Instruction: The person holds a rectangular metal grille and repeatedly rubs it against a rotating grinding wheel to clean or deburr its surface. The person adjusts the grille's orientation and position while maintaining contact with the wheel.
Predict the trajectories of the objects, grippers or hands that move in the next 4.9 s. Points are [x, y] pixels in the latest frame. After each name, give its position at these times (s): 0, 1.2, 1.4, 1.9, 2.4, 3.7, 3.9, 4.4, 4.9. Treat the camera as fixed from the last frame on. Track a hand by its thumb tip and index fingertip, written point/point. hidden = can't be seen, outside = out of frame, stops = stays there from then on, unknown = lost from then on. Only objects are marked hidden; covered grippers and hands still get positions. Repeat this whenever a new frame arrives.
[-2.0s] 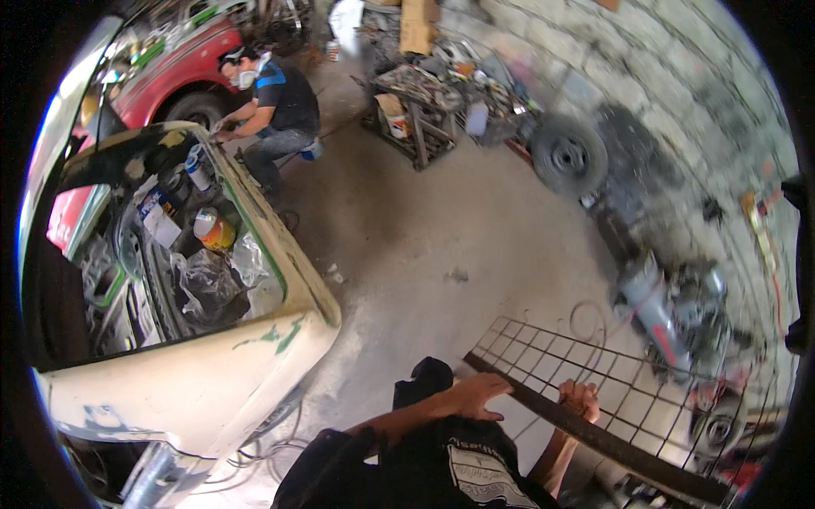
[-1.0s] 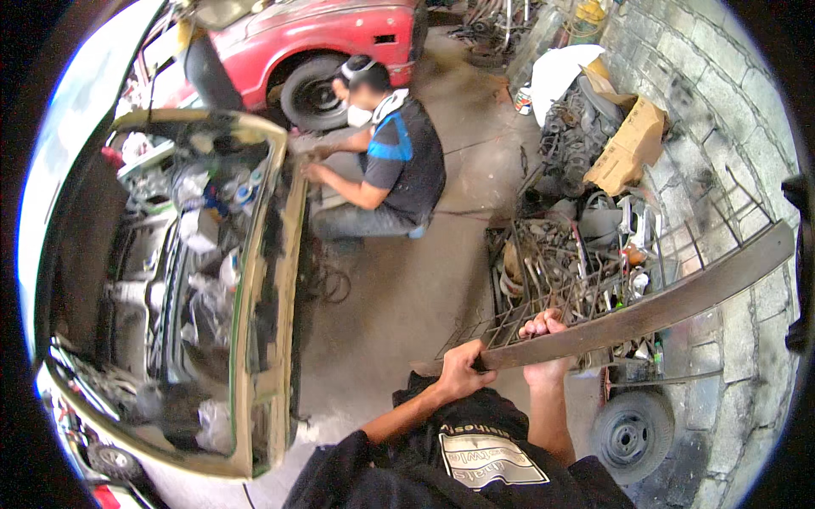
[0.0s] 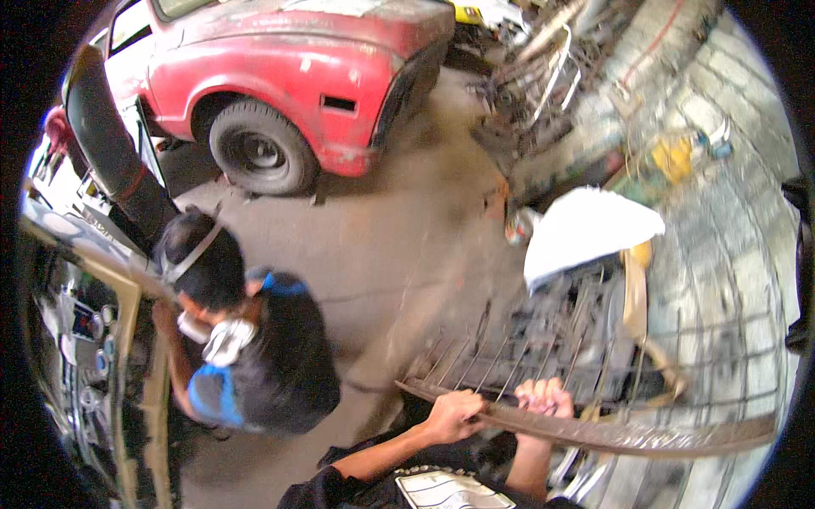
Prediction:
rectangular metal wire grille: [579, 388] [493, 72] [484, 58] [485, 39] [495, 43] [487, 73] [489, 74] [488, 71] [514, 70]
left hand: [485, 421]/[478, 409] [484, 80]/[478, 80] [476, 67]/[469, 66] [478, 46]/[475, 45] [484, 42]/[482, 41] [477, 61]/[473, 60] [477, 62]/[474, 62] [479, 59]/[477, 58] [497, 55]/[497, 55]
right hand: [560, 386]/[551, 401] [529, 162]/[530, 170] [523, 125]/[526, 131] [508, 90]/[508, 94] [515, 87]/[513, 88] [522, 93]/[519, 96] [520, 99]/[517, 101] [491, 90]/[488, 91] [486, 91]/[484, 93]

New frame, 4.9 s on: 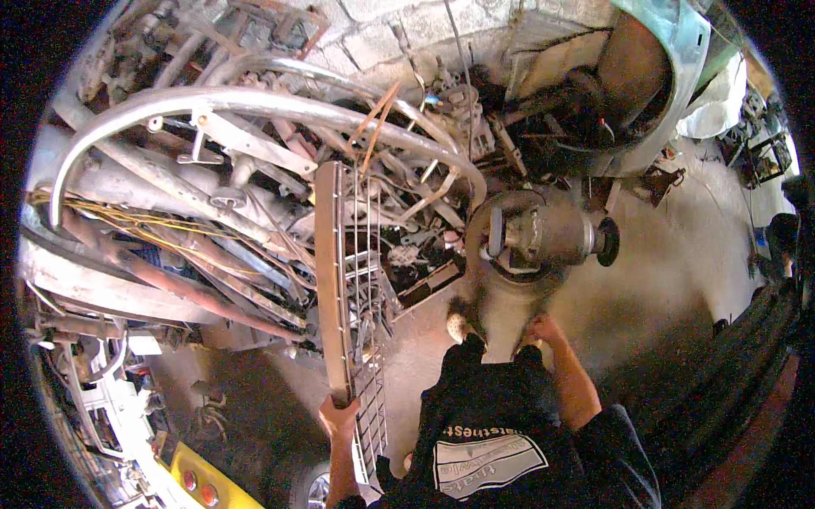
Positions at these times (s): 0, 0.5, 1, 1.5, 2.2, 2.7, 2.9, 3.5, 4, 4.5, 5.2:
rectangular metal wire grille: [354, 305] [427, 259] [504, 76] [591, 297] [491, 363] [528, 348] [531, 342] [532, 334] [519, 328] stops
left hand: [355, 398]/[348, 398] [407, 429]/[390, 430] [534, 356]/[508, 330] [500, 270]/[522, 279] [441, 384]/[447, 374] [464, 375]/[471, 368] [471, 368]/[476, 363] [464, 367]/[468, 367] [458, 358]/[462, 358] [450, 356]/[454, 356] [452, 355]/[456, 361]
right hand: [526, 325]/[527, 327] [489, 361]/[490, 355] [607, 321]/[594, 309] [684, 331]/[682, 339] [564, 338]/[573, 333] [629, 352]/[621, 351] [621, 336]/[616, 337] [618, 305]/[611, 298] [612, 306]/[607, 304] [607, 308]/[602, 307] [618, 306]/[610, 306]

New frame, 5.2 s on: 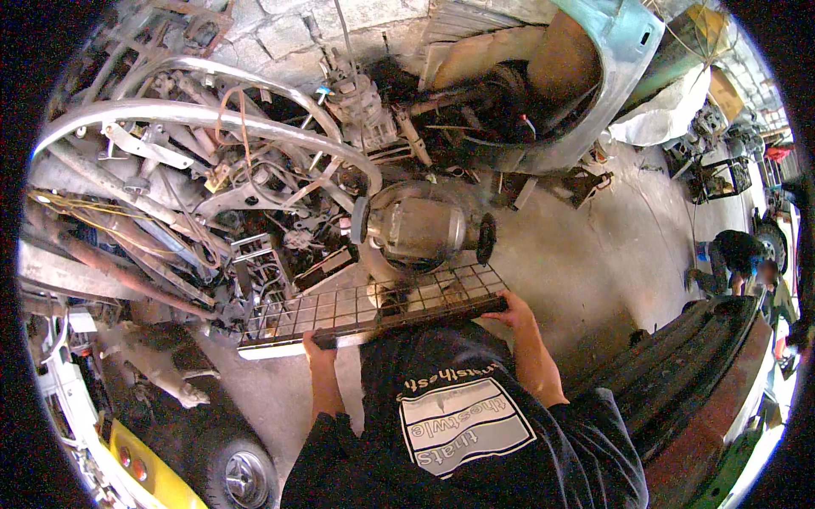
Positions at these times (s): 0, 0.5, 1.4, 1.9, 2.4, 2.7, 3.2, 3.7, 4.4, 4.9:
rectangular metal wire grille: [376, 309] [385, 304] [415, 294] [409, 294] [392, 302] [381, 308] [363, 314] [383, 307] [415, 295] [442, 291]
left hand: [313, 330]/[316, 336] [320, 322]/[325, 324] [360, 310]/[360, 308] [347, 310]/[353, 310] [327, 317]/[331, 313] [308, 329]/[312, 331] [296, 336]/[299, 339] [314, 322]/[318, 325] [350, 307]/[354, 312] [382, 303]/[390, 302]
right hand: [497, 292]/[489, 293] [508, 298]/[503, 297] [535, 306]/[538, 299] [536, 296]/[537, 291] [513, 296]/[510, 290] [489, 302]/[492, 291] [479, 290]/[476, 286] [502, 289]/[500, 286] [538, 286]/[536, 282] [564, 288]/[563, 281]

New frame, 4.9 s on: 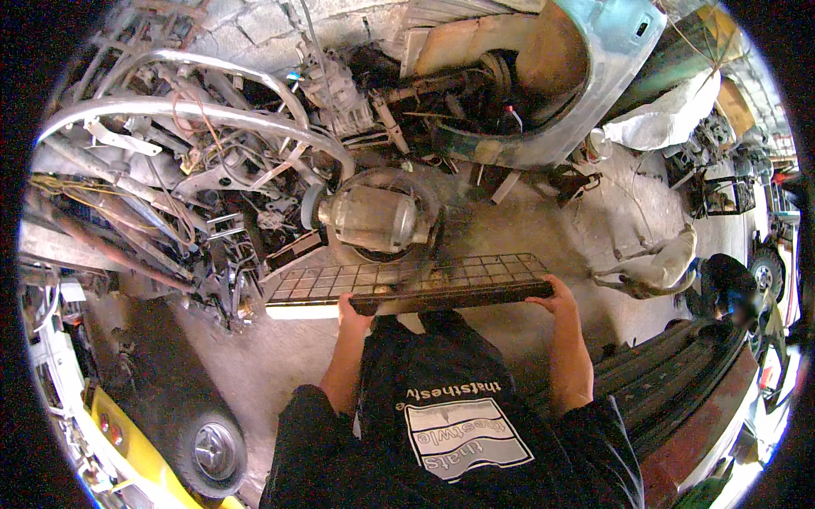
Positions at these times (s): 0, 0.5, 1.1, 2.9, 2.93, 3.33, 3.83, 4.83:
rectangular metal wire grille: [411, 284] [436, 283] [408, 287] [426, 288] [424, 288] [398, 288] [425, 283] [415, 289]
left hand: [351, 292]/[359, 292] [382, 290]/[389, 289] [347, 303]/[352, 302] [369, 301]/[376, 300] [367, 302]/[373, 302] [344, 302]/[346, 300] [370, 292]/[378, 288] [366, 312]/[368, 311]
right hand: [539, 290]/[538, 282] [568, 280]/[564, 272] [535, 272]/[533, 267] [557, 262]/[554, 261] [555, 260]/[552, 261] [530, 253]/[525, 255] [552, 275]/[556, 266] [551, 256]/[547, 258]

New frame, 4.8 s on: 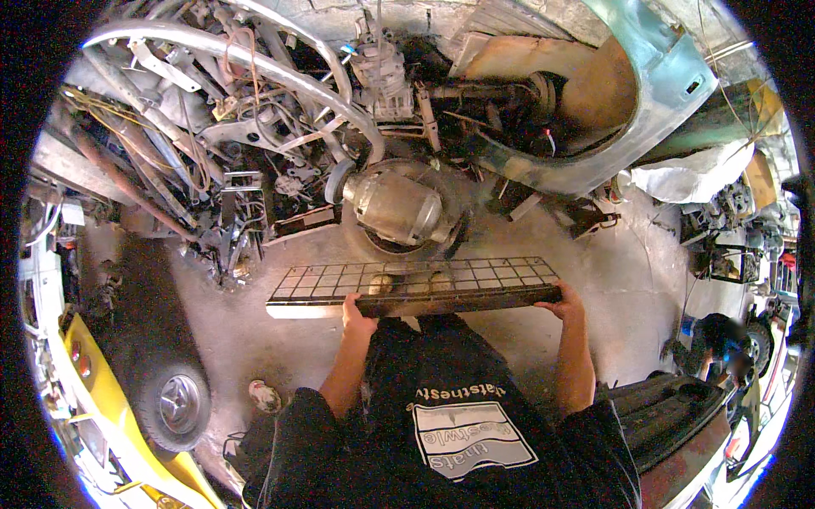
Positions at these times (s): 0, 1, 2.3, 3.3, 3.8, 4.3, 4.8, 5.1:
rectangular metal wire grille: [416, 285] [448, 287] [460, 283] [436, 277] [454, 281] [436, 280] [444, 281] [462, 287]
left hand: [364, 297]/[365, 296] [392, 288]/[398, 288] [404, 278]/[414, 278] [382, 268]/[390, 268] [404, 270]/[410, 274] [385, 273]/[393, 272] [394, 274]/[399, 275] [411, 279]/[417, 282]
right hand: [555, 282]/[550, 284] [587, 306]/[583, 306] [594, 297]/[592, 299] [557, 307]/[562, 303] [580, 316]/[587, 311] [575, 297]/[571, 299] [585, 302]/[581, 306] [596, 325]/[598, 322]

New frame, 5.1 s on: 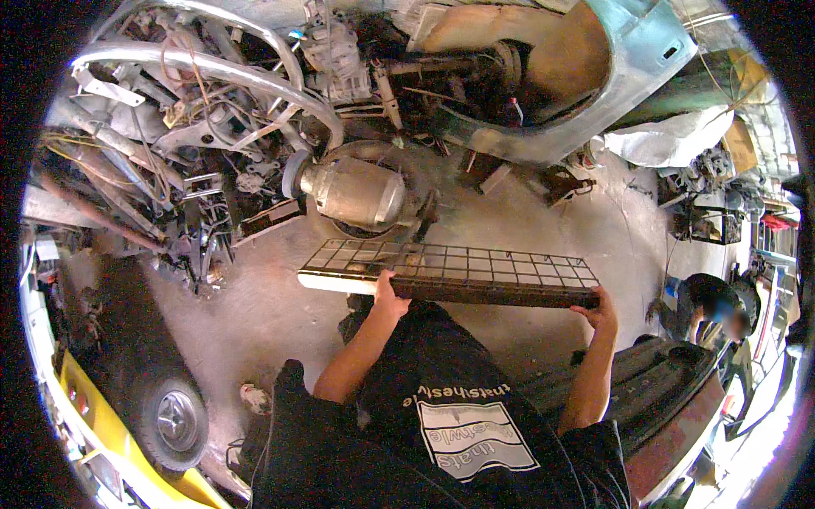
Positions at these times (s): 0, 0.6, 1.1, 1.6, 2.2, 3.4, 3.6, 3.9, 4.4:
rectangular metal wire grille: [448, 272] [442, 273] [431, 271] [458, 271] [475, 270] [462, 270] [459, 271] [468, 272] [444, 270]
left hand: [394, 270]/[400, 272] [386, 270]/[393, 270] [367, 278]/[374, 278] [400, 280]/[405, 277] [421, 279]/[426, 276] [403, 267]/[409, 268] [403, 265]/[408, 268] [409, 263]/[415, 264] [381, 268]/[385, 270]
right hand: [587, 297]/[588, 294] [588, 298]/[584, 297] [566, 281]/[561, 281] [587, 279]/[583, 279] [601, 282]/[598, 279] [591, 281]/[586, 283] [589, 287]/[584, 289] [596, 293]/[591, 295] [574, 285]/[568, 284]

